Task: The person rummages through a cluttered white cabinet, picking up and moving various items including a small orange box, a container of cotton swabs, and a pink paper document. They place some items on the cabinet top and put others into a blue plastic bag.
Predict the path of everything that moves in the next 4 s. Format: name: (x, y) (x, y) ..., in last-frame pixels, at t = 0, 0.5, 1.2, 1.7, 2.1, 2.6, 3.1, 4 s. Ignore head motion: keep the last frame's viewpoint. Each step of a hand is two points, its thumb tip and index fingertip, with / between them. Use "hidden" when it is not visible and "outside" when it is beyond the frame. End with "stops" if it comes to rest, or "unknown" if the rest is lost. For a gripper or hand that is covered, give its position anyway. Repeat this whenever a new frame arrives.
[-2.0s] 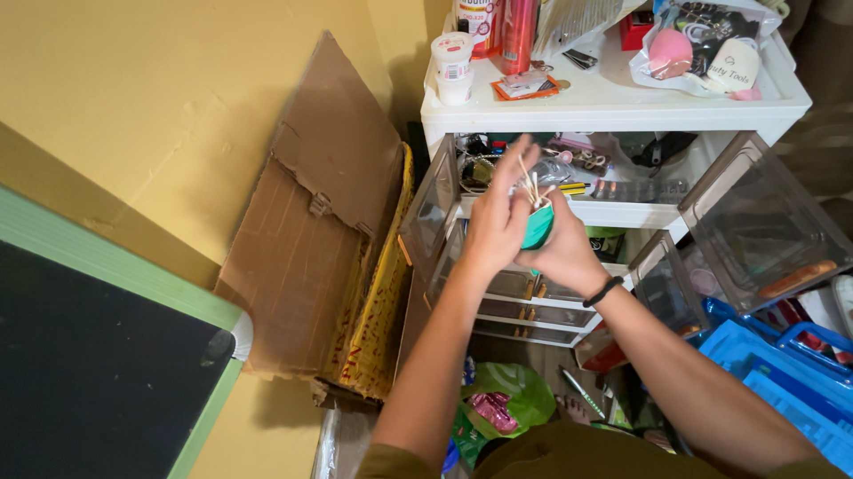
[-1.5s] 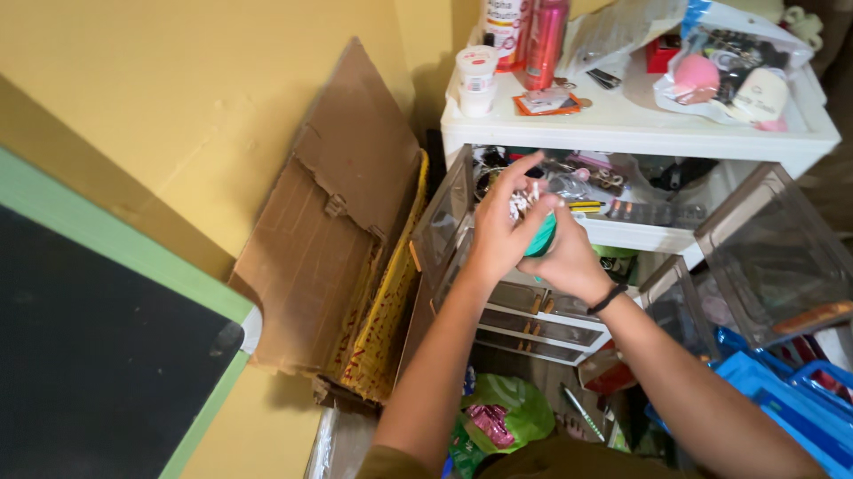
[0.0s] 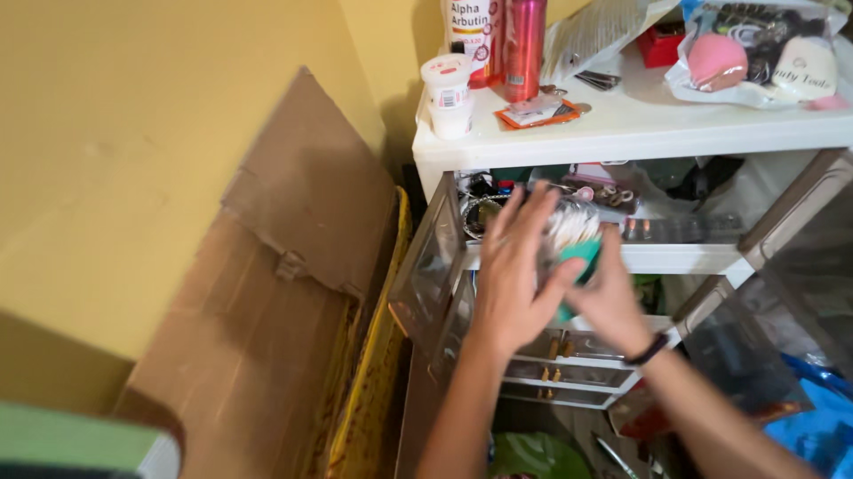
clear tube of hair ties: (604, 194) (604, 194) (604, 194) (625, 197) (540, 264) (494, 279) (585, 296) (646, 350)
small clear plastic packet: (561, 209) (561, 209) (561, 209) (561, 209) (561, 209) (555, 215) (642, 349) (805, 322)
left hand: (576, 262)/(552, 202) (583, 332)/(587, 318) (552, 352)/(559, 338) (559, 322)/(560, 309) (587, 274)/(547, 238) (538, 284)/(501, 258) (626, 305)/(539, 249) (686, 357)/(616, 332)
right hand: (554, 269)/(583, 223) (606, 143)/(610, 126) (583, 194)/(594, 177) (617, 212)/(639, 176) (588, 287)/(584, 249) (560, 219)/(564, 201) (629, 337)/(635, 330) (800, 323)/(808, 312)

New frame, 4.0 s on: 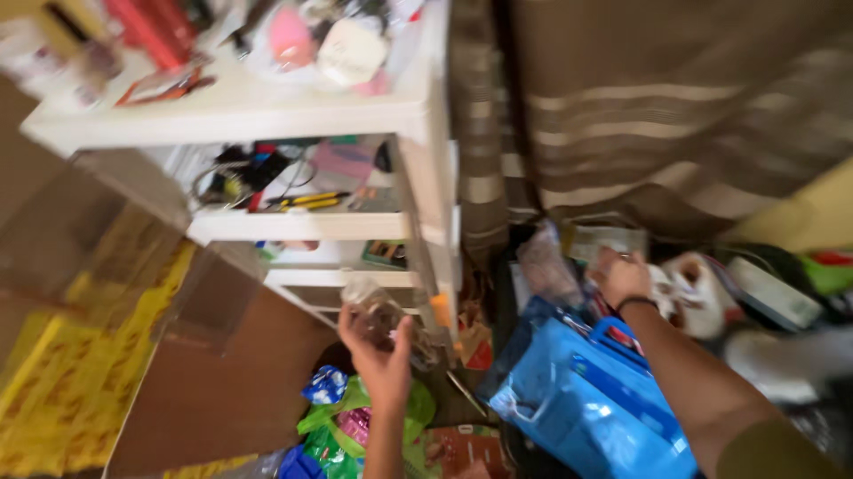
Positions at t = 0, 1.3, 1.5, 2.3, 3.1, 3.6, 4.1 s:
clear tube of hair ties: (377, 317) (182, 291) (169, 290) (243, 189) (262, 168) (275, 154) (275, 154)
pink and white papers: (341, 165) (341, 165) (356, 162) (368, 176) (365, 192) (270, 207) (219, 278)
left hand: (410, 322)/(351, 302) (213, 314)/(161, 276) (199, 315)/(149, 273) (263, 203)/(227, 164) (316, 138)/(299, 122) (288, 210)/(299, 194) (245, 264)/(251, 248)
right hand: (595, 272)/(605, 260) (358, 180)/(359, 170) (360, 187)/(374, 167) (398, 178)/(392, 157) (381, 200)/(385, 185) (276, 267)/(270, 232) (205, 337)/(213, 271)

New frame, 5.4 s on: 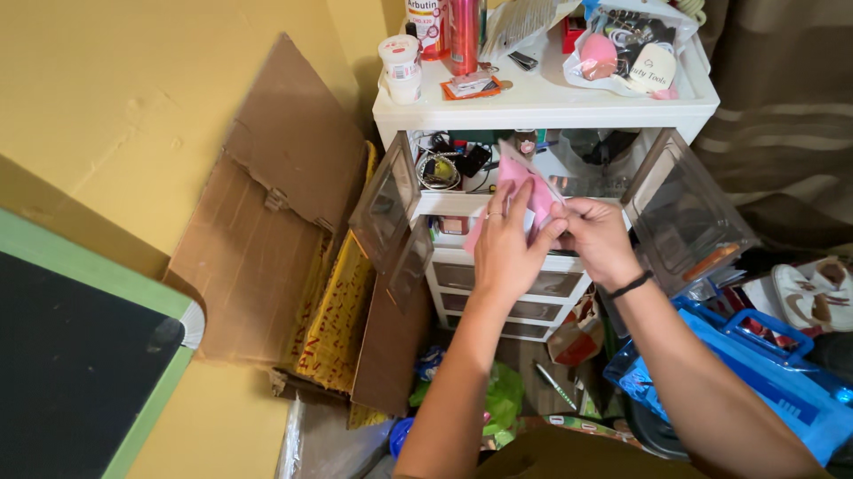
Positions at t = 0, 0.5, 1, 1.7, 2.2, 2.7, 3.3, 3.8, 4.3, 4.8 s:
pink and white papers: (522, 197) (533, 204) (544, 213) (532, 198) (514, 190) (511, 197) (529, 188) (519, 224) (515, 229) (509, 221)
left hand: (560, 223)/(528, 180) (563, 228)/(530, 193) (540, 214)/(538, 196) (537, 207)/(536, 206) (526, 193)/(521, 193) (518, 186)/(515, 189) (485, 193)/(480, 181) (434, 194)/(429, 184) (462, 226)/(455, 215) (452, 217)/(447, 208)
right hand: (559, 207)/(553, 213) (555, 201)/(557, 203) (557, 200)/(562, 203) (557, 187)/(554, 194) (535, 207)/(546, 196) (530, 210)/(524, 196) (570, 183)/(564, 175) (582, 177)/(581, 169) (577, 175)/(578, 167) (570, 172)/(575, 160)

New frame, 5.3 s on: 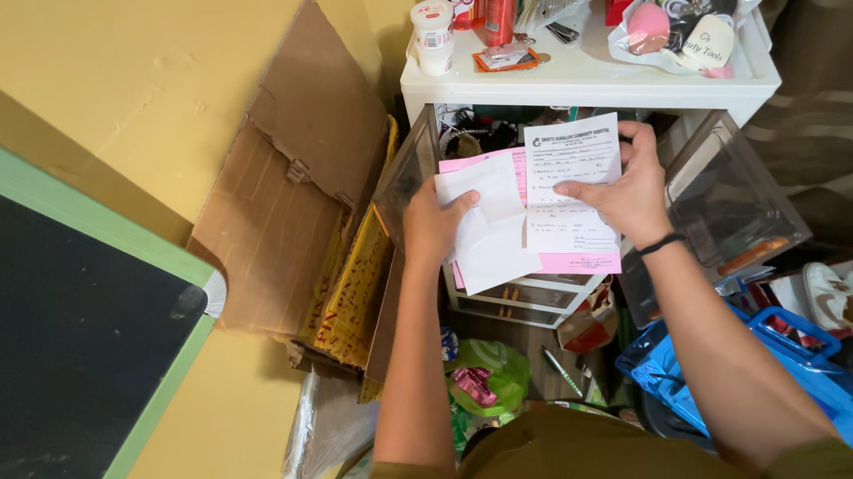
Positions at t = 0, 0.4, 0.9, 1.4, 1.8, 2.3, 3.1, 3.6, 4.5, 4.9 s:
pink and white papers: (529, 204) (529, 203) (542, 194) (552, 188) (561, 187) (558, 193) stops
left hand: (473, 196)/(455, 183) (473, 191)/(456, 182) (521, 177)/(497, 170) (542, 173)/(547, 178) (523, 200)/(517, 179) (500, 171)/(490, 169) (539, 200)/(528, 179) (550, 207)/(533, 166) (549, 220)/(537, 184) (543, 210)/(539, 186)
right hand: (560, 186)/(608, 132) (563, 195)/(601, 128) (545, 190)/(571, 151) (552, 189)/(564, 154) (562, 184)/(575, 153) (558, 187)/(572, 159) stops

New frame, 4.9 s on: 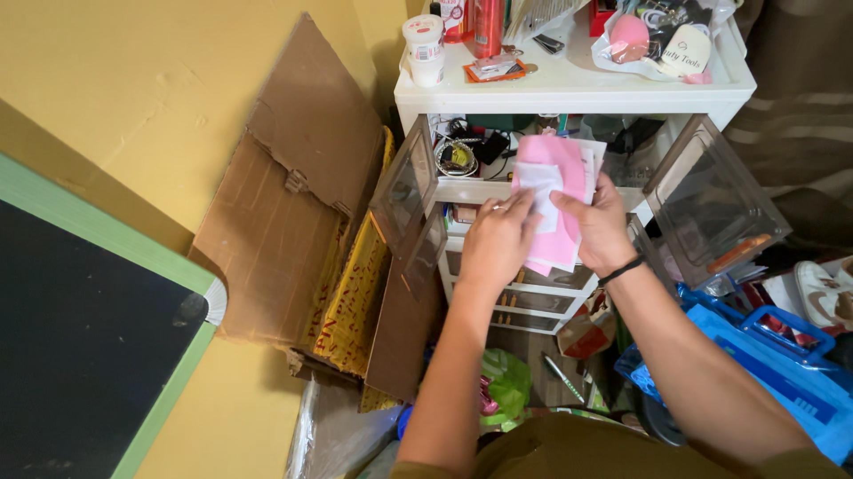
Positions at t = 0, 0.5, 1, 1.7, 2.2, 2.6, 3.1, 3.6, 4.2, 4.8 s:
pink and white papers: (554, 201) (540, 211) (539, 229) (537, 221) (536, 240) (522, 231) (529, 259) (595, 341) (685, 365) (725, 403)
blue plastic document bag: (754, 379) (754, 379) (754, 379) (754, 379) (754, 379) (754, 379) (754, 379) (754, 379) (724, 386) (786, 396)
left hand: (535, 216)/(531, 193) (477, 191)/(486, 189) (500, 191)/(496, 186) (513, 219)/(494, 196) (486, 218)/(499, 214) (501, 218)/(497, 208) (527, 217)/(514, 227) (599, 293)/(595, 293) (659, 343)/(661, 344) (731, 349)/(711, 361)
right hand: (555, 194)/(567, 171) (550, 206)/(550, 180) (557, 208)/(543, 193) (544, 221)/(542, 196) (549, 228)/(549, 227) (557, 228)/(537, 203) (542, 249)/(539, 246) (598, 312)/(590, 319) (744, 372)/(744, 364) (808, 392)/(805, 387)

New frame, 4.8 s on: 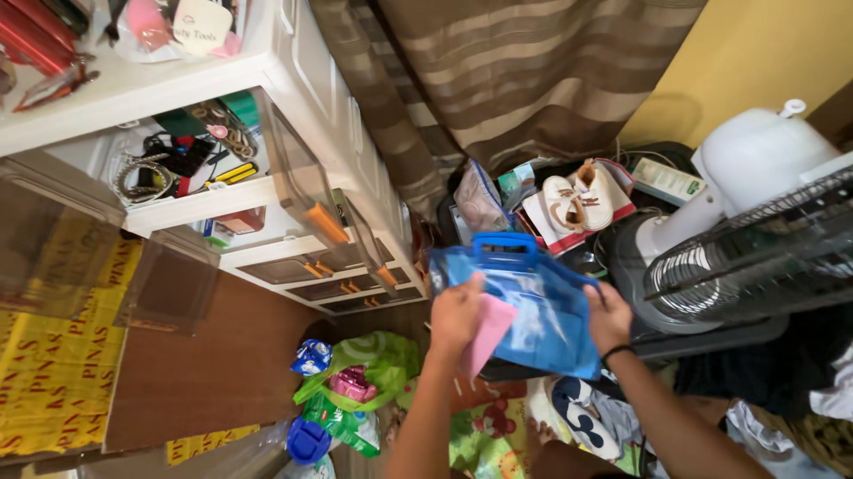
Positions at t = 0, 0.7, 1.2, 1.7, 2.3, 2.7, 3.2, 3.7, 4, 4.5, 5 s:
pink and white papers: (488, 331) (489, 310) (415, 276) (382, 268) (370, 251) (403, 254) (408, 289) (339, 311) (302, 353) (508, 323) (524, 327)
blue plastic document bag: (522, 310) (514, 333) (518, 325) (491, 337) (517, 310) (516, 312) (547, 297) (542, 283) (546, 281) (571, 277) (568, 337)
left hand: (479, 280)/(479, 294) (524, 274)/(514, 269) (484, 274)/(478, 279) (471, 284)/(463, 281) (472, 269)/(463, 268) (476, 274)/(467, 275) (483, 294)/(477, 295) (419, 307)/(430, 290) (395, 350)/(407, 337) (551, 287)/(541, 280) (554, 277)/(548, 267)
right hand: (585, 287)/(587, 282) (535, 267)/(533, 262) (518, 241)/(512, 241) (524, 220)/(519, 223) (606, 156)/(600, 168) (557, 182)/(552, 189) (561, 184)/(557, 190) (642, 156)/(635, 159) (662, 153)/(655, 152) (631, 134)/(625, 124) (555, 249)/(549, 264)

